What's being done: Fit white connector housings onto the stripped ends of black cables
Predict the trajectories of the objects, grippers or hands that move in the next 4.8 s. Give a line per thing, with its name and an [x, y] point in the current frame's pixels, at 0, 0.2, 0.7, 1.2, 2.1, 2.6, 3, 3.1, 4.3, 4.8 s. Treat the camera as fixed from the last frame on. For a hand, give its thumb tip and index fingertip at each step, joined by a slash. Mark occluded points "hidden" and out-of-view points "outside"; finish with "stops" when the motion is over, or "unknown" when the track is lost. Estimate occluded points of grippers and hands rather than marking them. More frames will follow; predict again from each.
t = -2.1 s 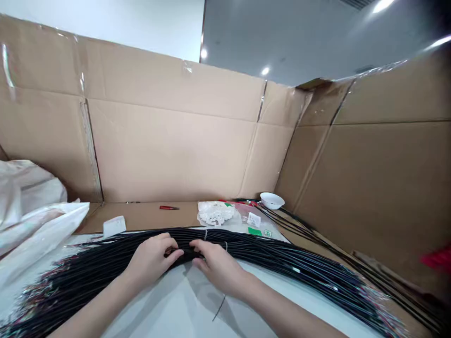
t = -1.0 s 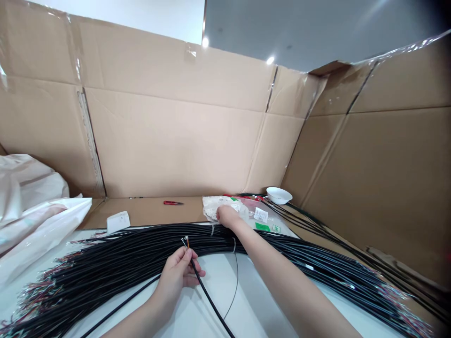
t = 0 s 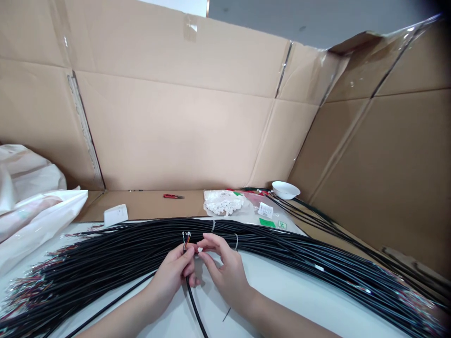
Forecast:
black cable with stripped ends: [192, 300] [192, 301] [193, 302] [193, 303] [192, 301] [192, 300] [192, 300] [193, 301] [220, 301] [221, 304]
small white connector housing: [200, 250] [199, 252] [197, 252] [198, 251] [197, 252] [198, 254] [199, 257] [199, 257] [184, 242] hidden
left hand: [195, 245]/[200, 253] [197, 247]/[201, 255] [197, 248]/[198, 256] [198, 248]/[197, 254] [197, 249]/[197, 256] [195, 250]/[195, 256] [198, 253]/[197, 260] [198, 253]/[197, 261] [184, 239]/[184, 246] [185, 253]/[186, 260]
right hand: [206, 253]/[203, 237] [205, 253]/[203, 237] [204, 255]/[203, 238] [204, 255]/[201, 240] [208, 261]/[201, 254] unknown

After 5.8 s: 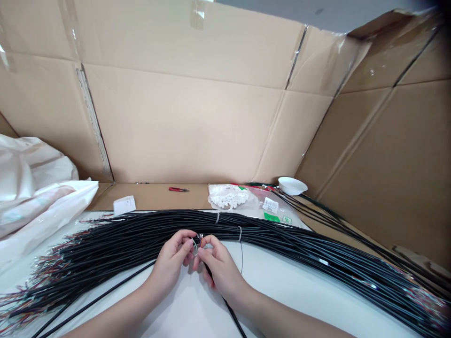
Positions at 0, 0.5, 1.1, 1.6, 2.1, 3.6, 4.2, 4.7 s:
black cable with stripped ends: [225, 300] [212, 275] stops
left hand: [193, 240]/[197, 238] [195, 240]/[201, 234] [194, 241]/[201, 233] [192, 240]/[198, 239] [191, 240]/[197, 236] [198, 238]/[199, 249] [200, 242]/[197, 254] [197, 241]/[196, 251]

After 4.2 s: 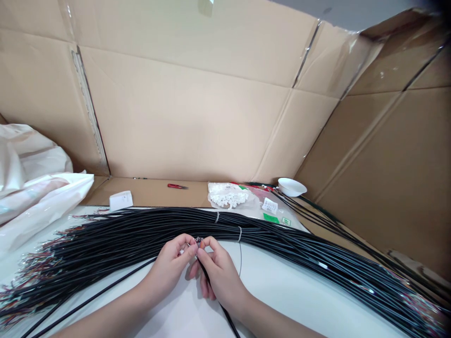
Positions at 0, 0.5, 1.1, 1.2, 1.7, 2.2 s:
black cable with stripped ends: [207, 279] [208, 278] [205, 276] [205, 276] [227, 318] [226, 315]

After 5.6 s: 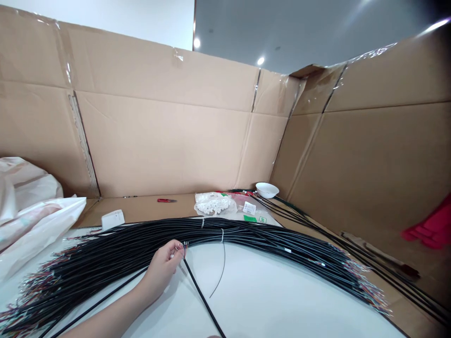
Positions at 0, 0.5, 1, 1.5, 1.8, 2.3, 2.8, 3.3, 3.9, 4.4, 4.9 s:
black cable with stripped ends: [202, 296] [201, 292] [197, 283] [192, 270] [196, 274] [195, 277] [195, 278] [196, 278] [205, 277] [213, 288] [213, 288]
left hand: [186, 247]/[184, 256] [186, 247]/[183, 256] [185, 246]/[183, 253] [189, 246]/[187, 254] [189, 246]/[188, 253] [187, 247]/[187, 244] [189, 247]/[191, 250] [190, 246]/[188, 254] stops

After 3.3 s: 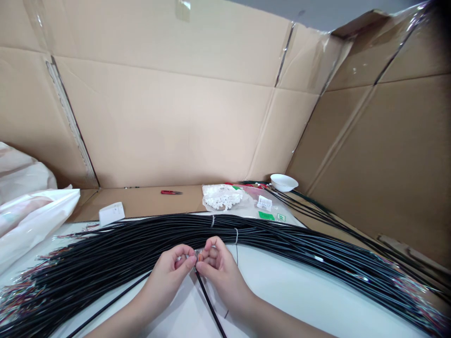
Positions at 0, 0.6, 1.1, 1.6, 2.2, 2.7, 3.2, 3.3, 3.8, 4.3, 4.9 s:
black cable with stripped ends: [208, 300] [219, 298] [230, 314] [231, 315] [233, 318] [234, 318] [235, 319] [235, 319] [236, 321] [243, 334] [243, 331]
small white connector housing: [179, 259] [180, 261] [180, 260] [180, 260] [185, 254] [189, 250] [190, 253] [191, 254] [192, 256] [195, 256] [197, 256]
left hand: [199, 255]/[197, 263] [197, 257]/[194, 266] [198, 256]/[197, 261] [196, 252]/[196, 262] [183, 251]/[189, 248] [192, 249]/[190, 243] [195, 254]/[193, 247] [195, 254]/[194, 250] [196, 259]/[193, 256] [195, 259]/[195, 251] [197, 260]/[197, 253]
right hand: [197, 262]/[208, 253] [203, 256]/[199, 259] [200, 255]/[199, 260] [200, 255]/[199, 263] [200, 253]/[201, 264] [201, 253]/[200, 261] [203, 252]/[201, 260] [203, 252]/[201, 260] [202, 254]/[200, 261] [205, 258]/[203, 267] [204, 259]/[202, 269]

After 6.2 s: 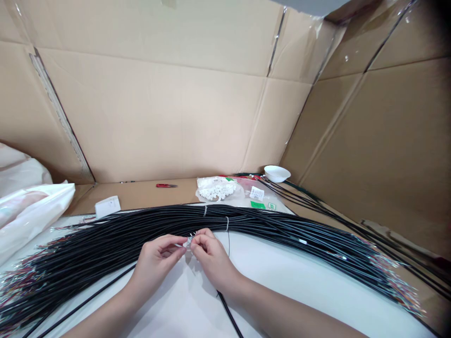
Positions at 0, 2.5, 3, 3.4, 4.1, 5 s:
black cable with stripped ends: [221, 299] [217, 294] [218, 294] [218, 295] [206, 287] [209, 285]
right hand: [194, 245]/[193, 254] [192, 247]/[191, 253] [192, 248]/[191, 254] [193, 247]/[191, 251] [188, 252]/[192, 242] [191, 240]/[198, 237]

